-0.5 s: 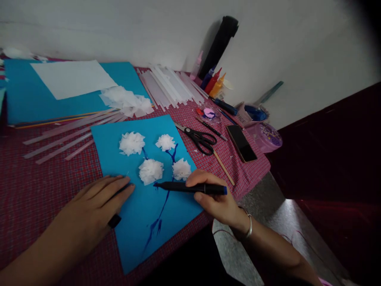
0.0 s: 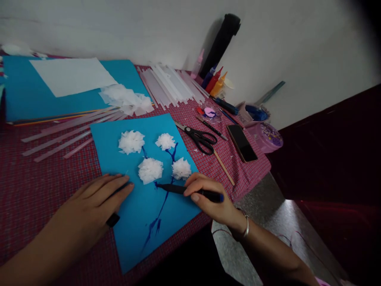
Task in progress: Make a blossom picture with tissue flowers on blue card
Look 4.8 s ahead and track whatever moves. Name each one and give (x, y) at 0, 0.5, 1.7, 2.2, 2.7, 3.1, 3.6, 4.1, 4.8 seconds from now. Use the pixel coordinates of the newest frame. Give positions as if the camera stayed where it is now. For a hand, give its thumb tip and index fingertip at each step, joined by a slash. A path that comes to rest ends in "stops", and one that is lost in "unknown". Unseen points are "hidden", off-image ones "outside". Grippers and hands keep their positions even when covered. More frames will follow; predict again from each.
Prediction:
black marker pen with blue end: (190, 191) (194, 209) (236, 111) (229, 112) (215, 169) (193, 198) (194, 206) (190, 194) (193, 209)
right hand: (191, 197)/(184, 199) (196, 213)/(191, 217) (237, 112)/(235, 109) (230, 114)/(230, 109) (233, 157)/(219, 160) (199, 199)/(191, 194) (199, 206)/(191, 202) (194, 200)/(187, 193) (199, 209)/(190, 206)

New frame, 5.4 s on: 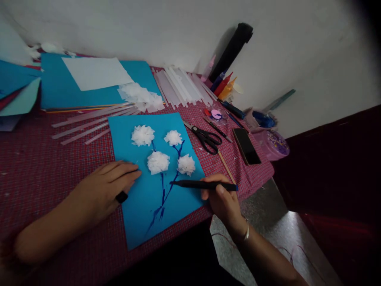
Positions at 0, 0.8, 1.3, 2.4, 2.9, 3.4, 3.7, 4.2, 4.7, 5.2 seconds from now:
black marker pen with blue end: (204, 185) (194, 217) (194, 218) (195, 181) (191, 181) (210, 181) (208, 178) (184, 121) (178, 128) (174, 129)
black marker cap: (121, 197) (117, 195) (118, 196) (119, 197) (118, 198) (110, 201) (104, 203) (114, 195) hidden hidden
left hand: (127, 182)/(140, 174) (131, 182)/(129, 184) (133, 186)/(139, 176) stops
right hand: (218, 186)/(205, 181) (194, 221)/(193, 219) (193, 222)/(192, 217) (197, 180)/(197, 180) (195, 181)/(193, 180) (223, 171)/(215, 176) (223, 172)/(211, 173) (191, 111)/(190, 117) (181, 118)/(181, 123) (176, 121)/(176, 126)

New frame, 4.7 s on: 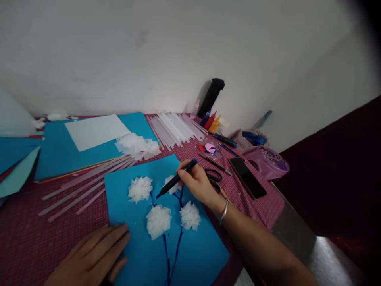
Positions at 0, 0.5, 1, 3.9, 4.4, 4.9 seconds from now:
black marker pen with blue end: (177, 179) (173, 180) (171, 181) (226, 144) (232, 142) (208, 157)
right hand: (178, 169)/(179, 173) (174, 172)/(174, 175) (173, 173)/(174, 175) (226, 140)/(228, 141) (239, 138)/(236, 139) (217, 151)/(215, 152)

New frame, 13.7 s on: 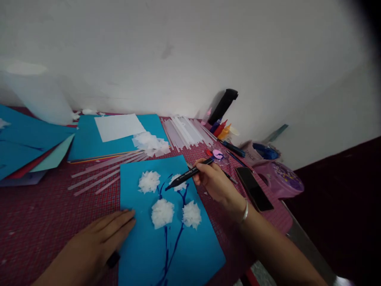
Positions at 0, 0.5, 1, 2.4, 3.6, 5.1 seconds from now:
black marker pen with blue end: (190, 174) (186, 180) (186, 178) (172, 181) (164, 182) (180, 185)
right hand: (195, 164)/(195, 167) (188, 160)/(190, 171) (192, 157)/(190, 165) (182, 169)/(180, 172) (169, 172)/(170, 173) (182, 177)/(183, 179)

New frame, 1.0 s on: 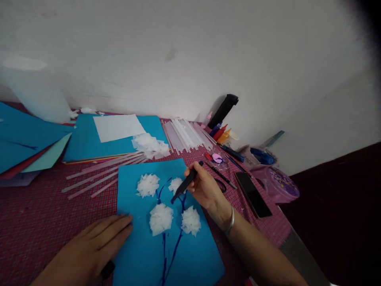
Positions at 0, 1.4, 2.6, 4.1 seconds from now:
black marker pen with blue end: (186, 183) (173, 185) (164, 186) (180, 190)
right hand: (194, 161)/(191, 169) (183, 174)/(180, 176) (170, 176)/(171, 177) (183, 182)/(184, 183)

